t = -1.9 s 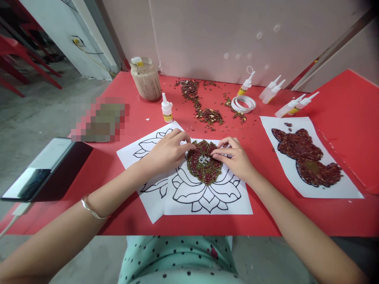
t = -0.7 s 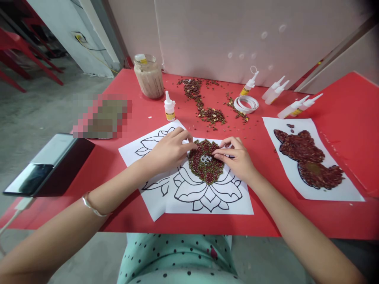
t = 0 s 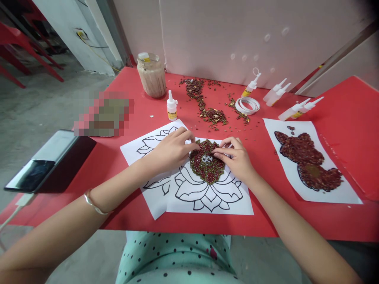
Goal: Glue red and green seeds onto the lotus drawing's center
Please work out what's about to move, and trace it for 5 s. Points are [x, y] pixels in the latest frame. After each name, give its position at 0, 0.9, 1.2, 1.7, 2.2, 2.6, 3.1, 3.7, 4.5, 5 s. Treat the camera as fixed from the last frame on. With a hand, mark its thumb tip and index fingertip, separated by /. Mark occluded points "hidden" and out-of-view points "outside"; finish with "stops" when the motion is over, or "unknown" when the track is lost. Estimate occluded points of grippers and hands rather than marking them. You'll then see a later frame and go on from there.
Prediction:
thin toothpick: [221, 154] [235, 143] [234, 144] [234, 145] [234, 145] [234, 145] [233, 145] [222, 148] [214, 153] [214, 153]
left hand: [187, 150]/[198, 149] [196, 127]/[194, 129] [199, 132]/[197, 133] [204, 148]/[202, 152] [202, 149]/[200, 149] [201, 150]/[199, 147] [201, 152]/[198, 148] [194, 149]/[192, 145] [187, 149]/[187, 146] [187, 149]/[187, 146]
right hand: [216, 152]/[211, 153] [229, 142]/[225, 140] [229, 143]/[225, 140] [229, 144]/[224, 141] [228, 143]/[224, 141] [228, 144]/[224, 142] [228, 144]/[224, 142] [215, 148]/[211, 147] [207, 151]/[203, 151] [206, 151]/[203, 152]

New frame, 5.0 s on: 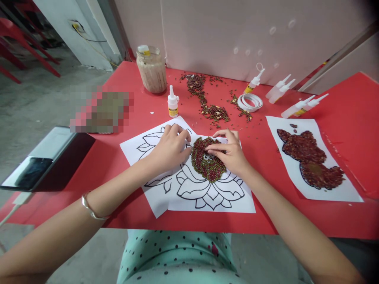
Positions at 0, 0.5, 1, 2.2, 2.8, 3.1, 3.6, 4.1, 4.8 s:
thin toothpick: [216, 151] [222, 144] [246, 131] [243, 132] [242, 132] [242, 132] [220, 150] stops
left hand: [188, 146]/[189, 143] [188, 146]/[190, 142] [201, 118]/[202, 116] [208, 143]/[207, 148] [209, 147]/[208, 153] [209, 147]/[209, 151] [195, 144]/[194, 148] [194, 146]/[194, 150] [193, 148]/[194, 151]
right hand: [208, 149]/[204, 149] [215, 143]/[211, 143] [241, 130]/[240, 126] [238, 132]/[236, 129] [236, 131]/[234, 129] [236, 132]/[233, 130] [213, 149]/[210, 149] stops

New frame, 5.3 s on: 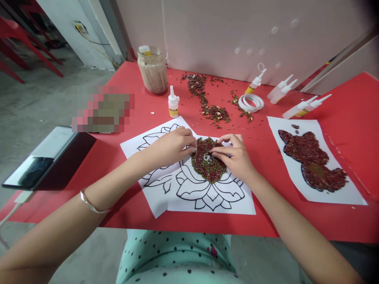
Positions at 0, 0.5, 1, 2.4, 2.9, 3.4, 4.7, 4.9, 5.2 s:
thin toothpick: [219, 153] [219, 152] [239, 135] [241, 135] [241, 135] [240, 135] [224, 152] stops
left hand: [194, 148]/[195, 151] [194, 148]/[195, 151] [202, 135]/[203, 130] [215, 129]/[216, 132] [213, 147]/[211, 152] [213, 149]/[214, 151] [197, 148]/[197, 149] stops
right hand: [214, 152]/[209, 152] [214, 150]/[210, 150] [234, 134]/[232, 132] [235, 134]/[232, 133] [235, 134]/[232, 132] [235, 135]/[232, 132] [217, 151]/[213, 153] stops

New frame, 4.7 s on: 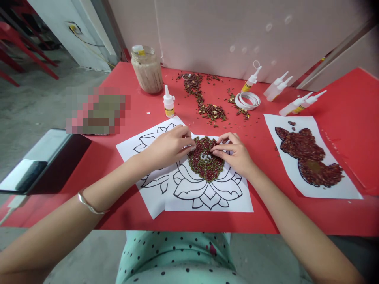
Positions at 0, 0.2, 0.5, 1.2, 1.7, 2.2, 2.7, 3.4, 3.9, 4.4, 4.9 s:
thin toothpick: [220, 151] [220, 151] [220, 151] [220, 151] [220, 152] [220, 151] [223, 147] [241, 131] stops
left hand: [193, 147]/[193, 149] [193, 148]/[194, 150] [194, 148]/[193, 150] [193, 148]/[193, 150] [193, 149]/[193, 151] [194, 149]/[193, 151] [193, 148]/[193, 149] [200, 123]/[202, 119] [214, 114]/[214, 116] [214, 114]/[212, 115] [209, 145]/[209, 149]
right hand: [213, 150]/[210, 152] [214, 150]/[210, 151] [214, 151]/[210, 152] [214, 151]/[209, 152] [213, 151]/[209, 152] [213, 151]/[209, 152] [217, 147]/[213, 146] [237, 131]/[235, 129] stops

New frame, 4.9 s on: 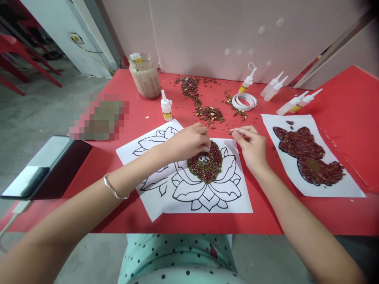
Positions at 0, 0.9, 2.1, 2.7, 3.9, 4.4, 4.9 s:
thin toothpick: [237, 132] [237, 132] [216, 151] [215, 152] [237, 132] stops
left hand: [207, 147]/[207, 151] [203, 150]/[205, 153] [193, 149]/[194, 151] [193, 149]/[194, 151] [194, 143]/[197, 140] [211, 119]/[213, 116] [217, 118]/[217, 119]
right hand: [232, 132]/[230, 131] [231, 133]/[229, 131] [208, 152]/[205, 152] [209, 152]/[205, 152] [232, 133]/[230, 132] stops

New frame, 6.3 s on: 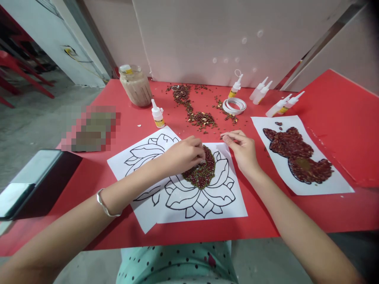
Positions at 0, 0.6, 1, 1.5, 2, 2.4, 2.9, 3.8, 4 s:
thin toothpick: [227, 136] [221, 143] [211, 157] [210, 159] [209, 159] [209, 159] [210, 157] [232, 134] [232, 134]
left hand: [201, 159]/[202, 162] [195, 155]/[198, 157] [187, 156]/[188, 158] [187, 156]/[187, 160] [186, 157]/[186, 160] [186, 157]/[186, 161] [186, 157]/[186, 160] [196, 131]/[199, 127] [203, 122]/[205, 123]
right hand: [223, 137]/[221, 135] [215, 144]/[212, 142] [204, 159]/[201, 160] [203, 159]/[200, 161] [203, 160]/[199, 161] [203, 160]/[199, 162] [205, 158]/[201, 159] [226, 135]/[225, 133] [228, 134]/[226, 132]

